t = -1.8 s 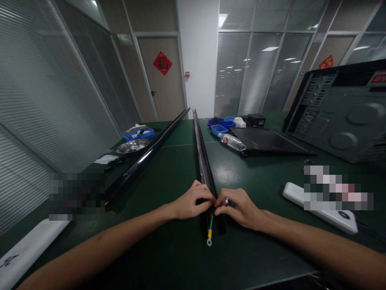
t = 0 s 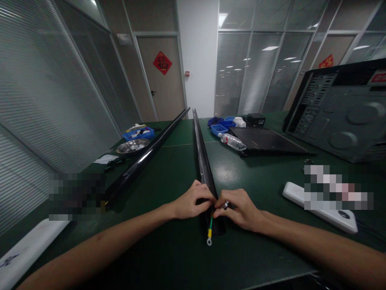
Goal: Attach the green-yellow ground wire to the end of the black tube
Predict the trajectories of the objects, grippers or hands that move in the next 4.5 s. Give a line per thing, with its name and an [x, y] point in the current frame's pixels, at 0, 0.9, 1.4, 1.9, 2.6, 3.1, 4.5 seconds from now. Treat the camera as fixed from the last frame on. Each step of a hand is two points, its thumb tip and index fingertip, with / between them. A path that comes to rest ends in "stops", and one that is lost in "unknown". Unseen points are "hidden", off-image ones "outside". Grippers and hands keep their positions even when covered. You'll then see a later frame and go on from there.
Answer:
small metal socket driver: [226, 205] [223, 205] [224, 205] [225, 202] [225, 201] [226, 201] [225, 197]
left hand: [214, 204]/[216, 209] [214, 205]/[215, 210] [217, 213]/[216, 211] [218, 212]/[215, 212] stops
right hand: [214, 216]/[219, 212] [213, 215]/[217, 211] [213, 215]/[218, 213] [213, 212]/[218, 211] [214, 213]/[219, 210] [214, 213]/[219, 210] [217, 203]/[216, 208]

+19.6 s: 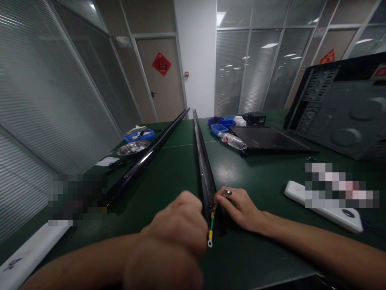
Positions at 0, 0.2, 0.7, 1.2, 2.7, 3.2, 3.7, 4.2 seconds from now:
right hand: [220, 198]/[218, 205] [218, 199]/[217, 206] [218, 199]/[216, 205] [217, 201]/[215, 208] [218, 199]/[216, 203] [219, 198]/[214, 199] [220, 198]/[212, 195] [218, 199]/[215, 204]

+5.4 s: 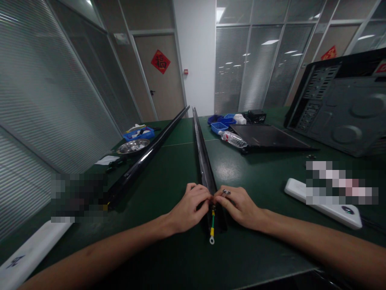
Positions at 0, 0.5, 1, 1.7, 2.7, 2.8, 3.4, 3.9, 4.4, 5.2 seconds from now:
right hand: [218, 199]/[214, 204] [217, 198]/[216, 204] [216, 200]/[215, 205] [218, 200]/[215, 207] [218, 200]/[216, 208] [218, 200]/[216, 208] [218, 198]/[216, 204] [217, 198]/[217, 205] [218, 198]/[210, 195] [217, 199]/[210, 200]

